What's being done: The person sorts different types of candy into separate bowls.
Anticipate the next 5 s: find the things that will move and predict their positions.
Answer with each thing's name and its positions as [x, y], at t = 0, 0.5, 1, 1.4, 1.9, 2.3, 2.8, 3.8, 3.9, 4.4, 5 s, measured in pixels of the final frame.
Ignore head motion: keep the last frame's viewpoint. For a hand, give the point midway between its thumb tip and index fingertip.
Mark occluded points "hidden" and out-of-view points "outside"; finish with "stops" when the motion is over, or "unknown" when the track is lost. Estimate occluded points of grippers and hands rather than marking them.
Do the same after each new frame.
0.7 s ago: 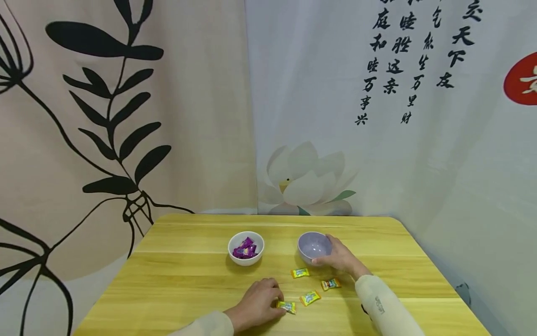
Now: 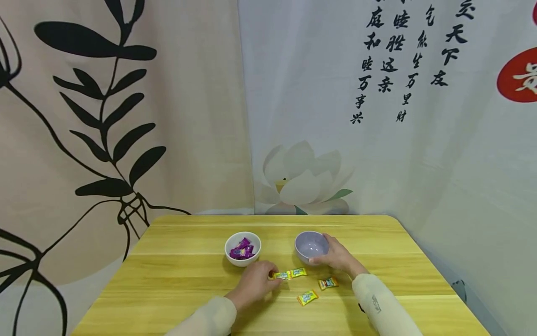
yellow wrapped candy: [281, 275] [289, 249] [302, 235] [310, 247] [313, 254] stops
yellow wrapped candy: [298, 273] [298, 273] [298, 273] [298, 273] [298, 273] [298, 273] [298, 273] [297, 273] [295, 273] [288, 269] [288, 255]
left hand: [275, 278] [283, 252] [295, 237] [300, 235] [288, 241] [287, 257] [290, 271] [289, 275] [287, 275] [280, 272] [280, 258]

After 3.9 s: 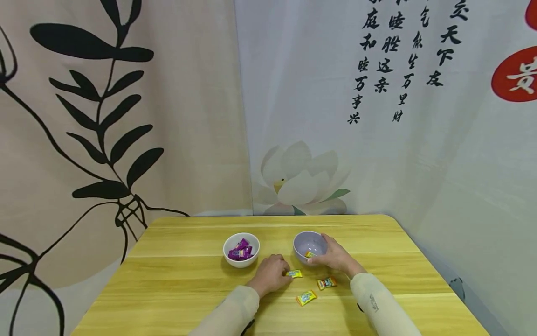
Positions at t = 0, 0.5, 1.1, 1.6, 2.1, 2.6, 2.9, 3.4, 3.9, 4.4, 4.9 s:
yellow wrapped candy: [294, 273] [286, 270] [286, 256] [294, 236] [307, 251] stops
left hand: [285, 276] [278, 273] [278, 259] [287, 240] [299, 239] [294, 241] [292, 250] [295, 272] [302, 294] [303, 300] [298, 296]

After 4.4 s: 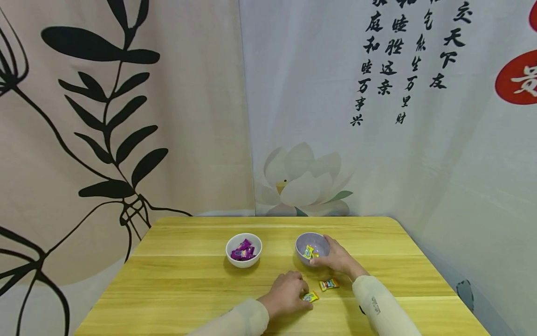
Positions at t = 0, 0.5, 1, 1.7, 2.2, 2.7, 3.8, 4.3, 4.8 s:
yellow wrapped candy: [310, 298] [307, 296] [299, 286] [294, 254] [304, 241] [313, 252] stops
left hand: [305, 301] [300, 297] [293, 288] [287, 256] [297, 242] [302, 238] [303, 279] [315, 289] [320, 287]

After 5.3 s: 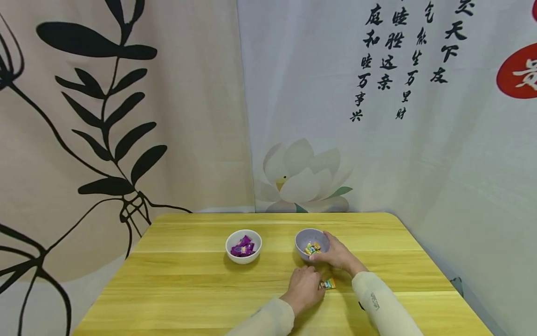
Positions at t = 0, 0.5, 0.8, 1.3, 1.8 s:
orange-yellow wrapped candy: [326, 284] [307, 282] [297, 281] [295, 278] [293, 278]
left hand: [314, 289] [296, 287] [287, 280] [291, 281] [284, 282]

